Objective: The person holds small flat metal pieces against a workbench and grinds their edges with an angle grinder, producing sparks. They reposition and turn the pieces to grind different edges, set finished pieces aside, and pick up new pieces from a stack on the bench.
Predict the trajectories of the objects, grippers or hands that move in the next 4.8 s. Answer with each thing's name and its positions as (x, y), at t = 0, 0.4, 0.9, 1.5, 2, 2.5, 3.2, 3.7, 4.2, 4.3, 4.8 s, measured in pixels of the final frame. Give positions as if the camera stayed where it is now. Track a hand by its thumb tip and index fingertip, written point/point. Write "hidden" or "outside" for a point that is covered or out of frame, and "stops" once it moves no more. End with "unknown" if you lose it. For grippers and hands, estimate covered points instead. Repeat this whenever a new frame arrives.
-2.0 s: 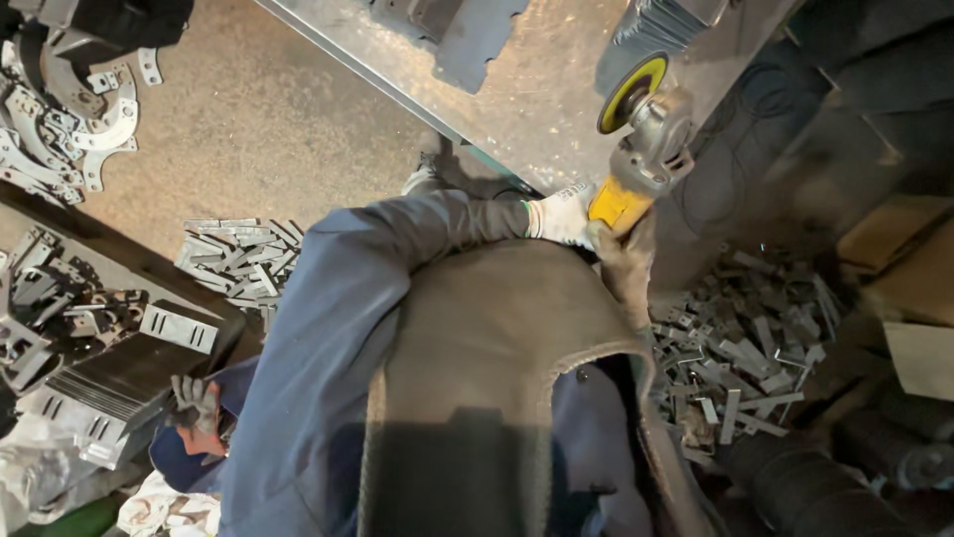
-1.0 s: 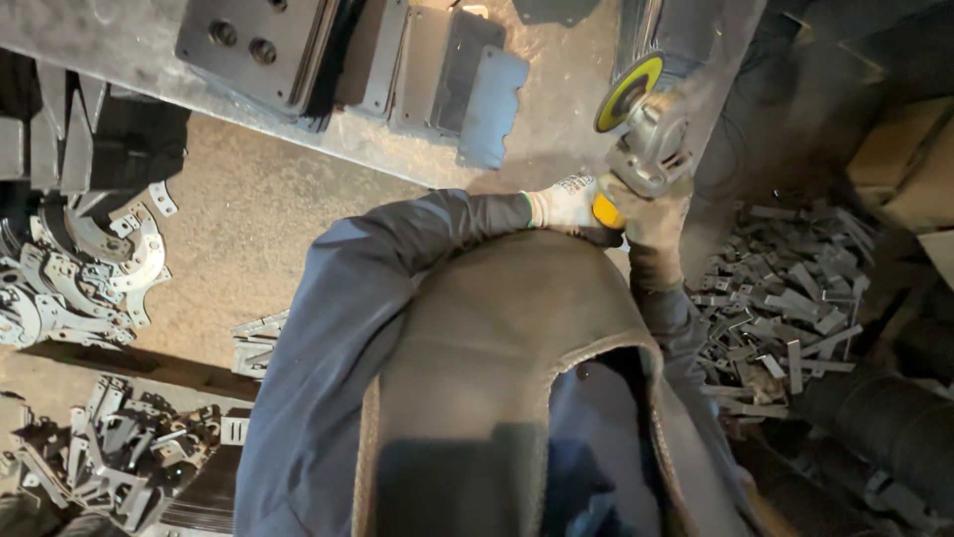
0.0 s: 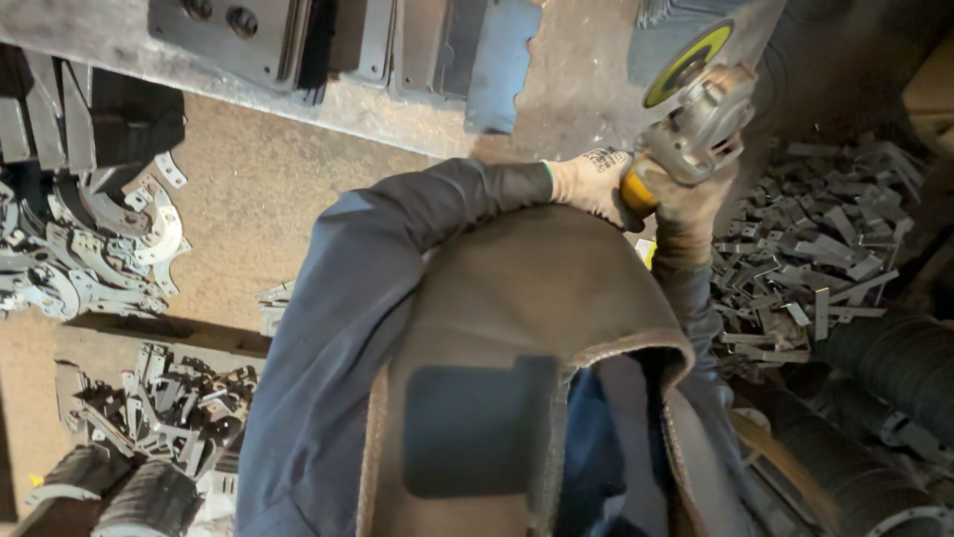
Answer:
yellow angle grinder: (689, 134) (703, 173) (713, 206) (710, 229) (701, 222) (691, 223) (658, 207) (661, 206) (670, 208) stops
notched flat steel plate: (501, 66) (501, 66) (509, 96) (558, 148) (560, 152) (579, 151) (575, 169) (575, 168) (597, 169) (599, 167) (604, 166)
left hand: (630, 229)/(631, 208) (577, 170)/(559, 125) (507, 103)/(500, 114) (528, 195)/(520, 173) (537, 160)/(531, 174) (563, 159)/(565, 142) (567, 177)/(595, 155) (566, 171)/(593, 150) (584, 168)/(602, 150) stops
right hand: (643, 164)/(683, 116) (658, 185)/(691, 158) (669, 228)/(722, 193) (663, 243)/(685, 236) (660, 238)/(685, 215) (653, 244)/(673, 219) (636, 244)/(678, 189) (637, 239)/(685, 186) (642, 232)/(683, 189) stops

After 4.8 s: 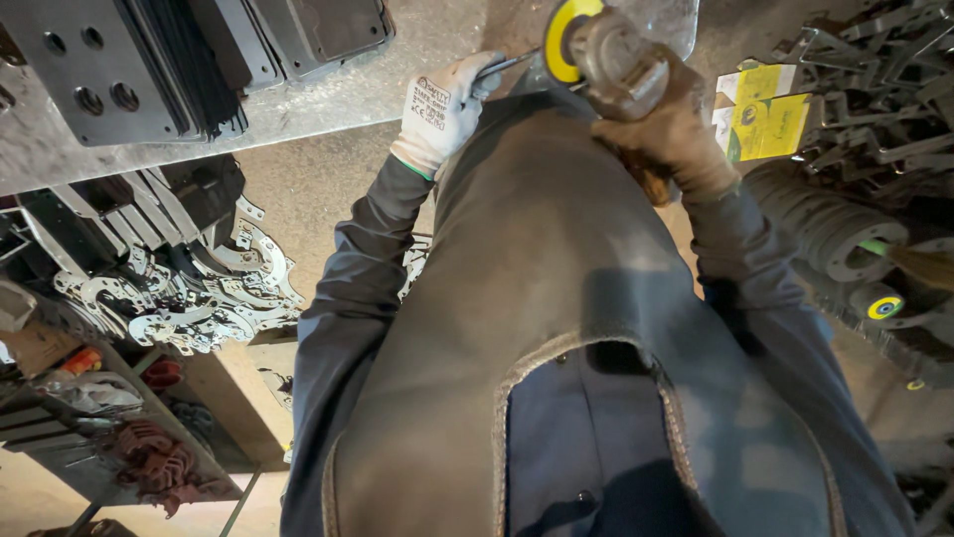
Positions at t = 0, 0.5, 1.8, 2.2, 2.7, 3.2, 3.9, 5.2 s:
yellow angle grinder: (622, 82) (645, 77) (680, 89) (679, 102) (664, 101) (682, 106) (683, 111) (687, 101)
notched flat steel plate: (525, 66) (540, 62) (493, 75) (521, 75) (561, 77) (554, 91) (572, 88) (529, 45)
left hand: (488, 82)/(494, 58) (491, 79)/(497, 56) (447, 71)/(446, 56) (519, 57)/(510, 48) (536, 85)/(555, 63) (541, 94)/(560, 70) (541, 105)/(559, 75) (511, 38)/(500, 17)
right hand: (595, 127)/(635, 47) (614, 117)/(658, 41) (647, 124)/(677, 72) (645, 135)/(674, 91) (630, 153)/(667, 83) (646, 152)/(668, 96) (649, 152)/(668, 91) (646, 143)/(677, 96)

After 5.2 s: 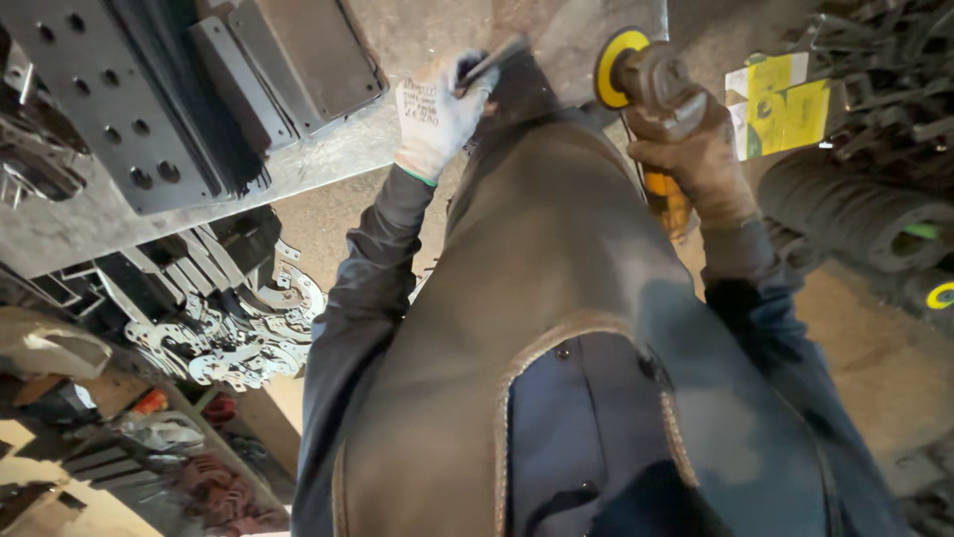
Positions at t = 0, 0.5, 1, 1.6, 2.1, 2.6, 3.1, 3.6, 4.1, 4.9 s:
yellow angle grinder: (662, 107) (656, 99) (588, 87) (616, 72) (575, 92) (601, 83) (613, 80) (638, 102) (637, 109) (643, 119)
notched flat steel plate: (510, 78) (528, 66) (515, 95) (509, 74) (493, 101) (512, 94) (491, 98) (507, 89) (551, 101) (544, 114)
left hand: (492, 74)/(482, 58) (498, 65)/(490, 55) (493, 90)/(494, 67) (468, 101)/(468, 80) (462, 107)/(471, 81) (466, 110)/(473, 85) (448, 107)/(445, 90) (492, 72)/(491, 67) (530, 110)/(541, 92) (519, 118)/(537, 95)
right hand: (630, 149)/(653, 104) (621, 147)/(663, 74) (570, 135)/(606, 41) (594, 100)/(597, 66) (561, 149)/(578, 65) (578, 119)/(594, 54) (593, 113)/(592, 67) (608, 143)/(639, 92) (608, 155)/(642, 89) (619, 170)/(636, 102)

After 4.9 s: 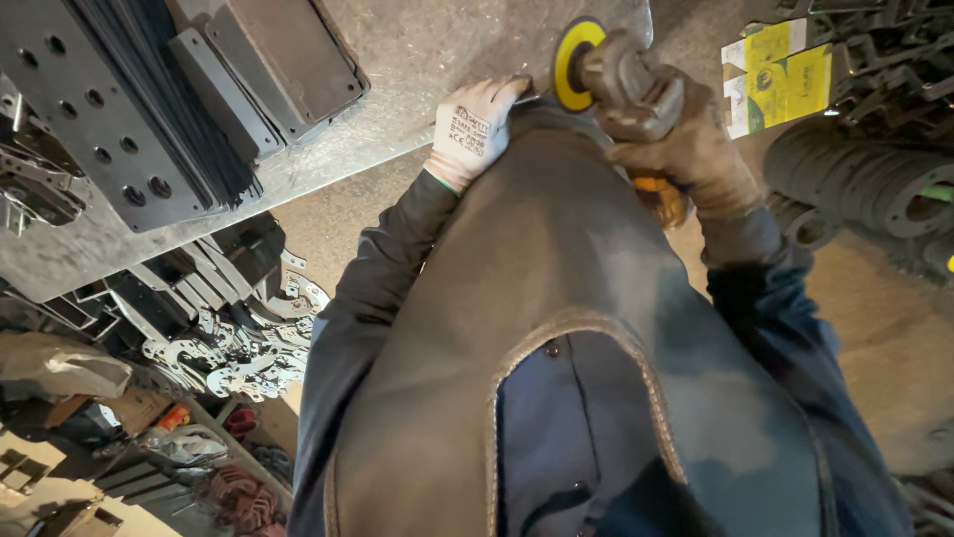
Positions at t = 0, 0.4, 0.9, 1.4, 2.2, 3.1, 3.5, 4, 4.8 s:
yellow angle grinder: (634, 98) (647, 91) (637, 95) (642, 88) (610, 82) (647, 80) (645, 61) (611, 42) (636, 65)
notched flat steel plate: (532, 101) (544, 100) (548, 109) (547, 104) (516, 98) (454, 95) (487, 74) (522, 68) (541, 86)
left hand: (506, 109)/(523, 82) (508, 115)/(520, 86) (507, 119)/(521, 89) (507, 119)/(518, 88) (500, 114)/(508, 90) (391, 61)/(466, 33) (483, 84)/(480, 73) (523, 90)/(525, 55) (509, 108)/(519, 73)
right hand: (612, 154)/(625, 81) (621, 136)/(626, 77) (614, 144)/(626, 77) (614, 138)/(626, 68) (594, 140)/(620, 56) (622, 124)/(632, 86) (616, 119)/(636, 62) (584, 100)/outside (624, 129)/(625, 47)

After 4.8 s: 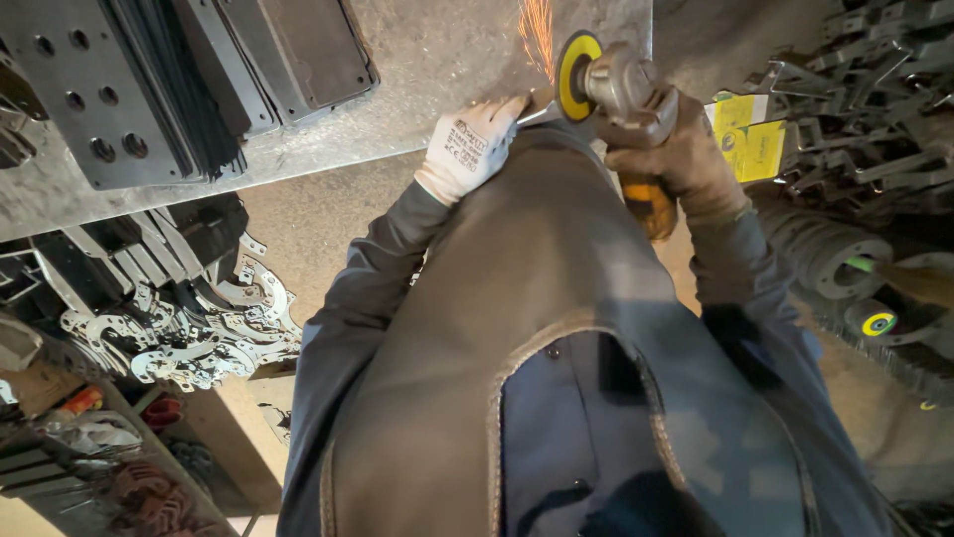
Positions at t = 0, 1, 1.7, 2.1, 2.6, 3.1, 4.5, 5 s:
yellow angle grinder: (629, 110) (660, 122) (658, 116) (659, 115) (657, 109) (664, 82) (677, 124) (687, 112)
notched flat steel plate: (540, 113) (455, 130) (449, 89) (464, 103) (503, 100) (497, 64) hidden hidden
left hand: (507, 129)/(521, 99) (395, 119)/(467, 54) (381, 73)/(425, 42) (445, 108)/(444, 98) (479, 119)/(466, 105) (461, 91)/(459, 70) unknown
right hand: (612, 165)/(621, 92) (637, 163)/(650, 113) (634, 153)/(644, 127) (639, 156)/(648, 114) (636, 152)/(643, 113) (636, 131)/(646, 98) (633, 170)/(646, 136) (645, 162)/(658, 125)

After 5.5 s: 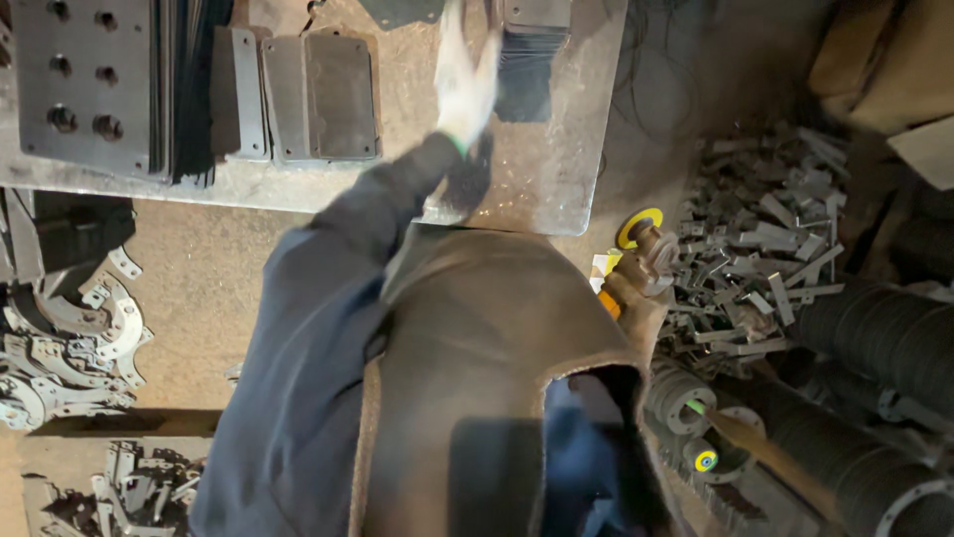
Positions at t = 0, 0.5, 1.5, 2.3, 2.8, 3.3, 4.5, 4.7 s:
yellow angle grinder: (645, 258) (662, 204) (651, 188) (568, 179) (561, 217) (583, 230) (603, 249) (597, 257)
flat dark steel plate: (343, 97) (343, 97) (343, 97) (343, 97) hidden hidden (451, 127) (499, 177)
left hand: (503, 16)/outside (574, 251)/(574, 209) (619, 276)/(617, 245) (371, 93)/(367, 39) unknown
right hand: (612, 281)/(625, 257) (640, 218)/(649, 193) (623, 220)/(632, 181) (531, 194)/(558, 157) (528, 241)/(560, 215) (545, 259)/(572, 234) (562, 275)/(585, 251) (558, 280)/(578, 254)

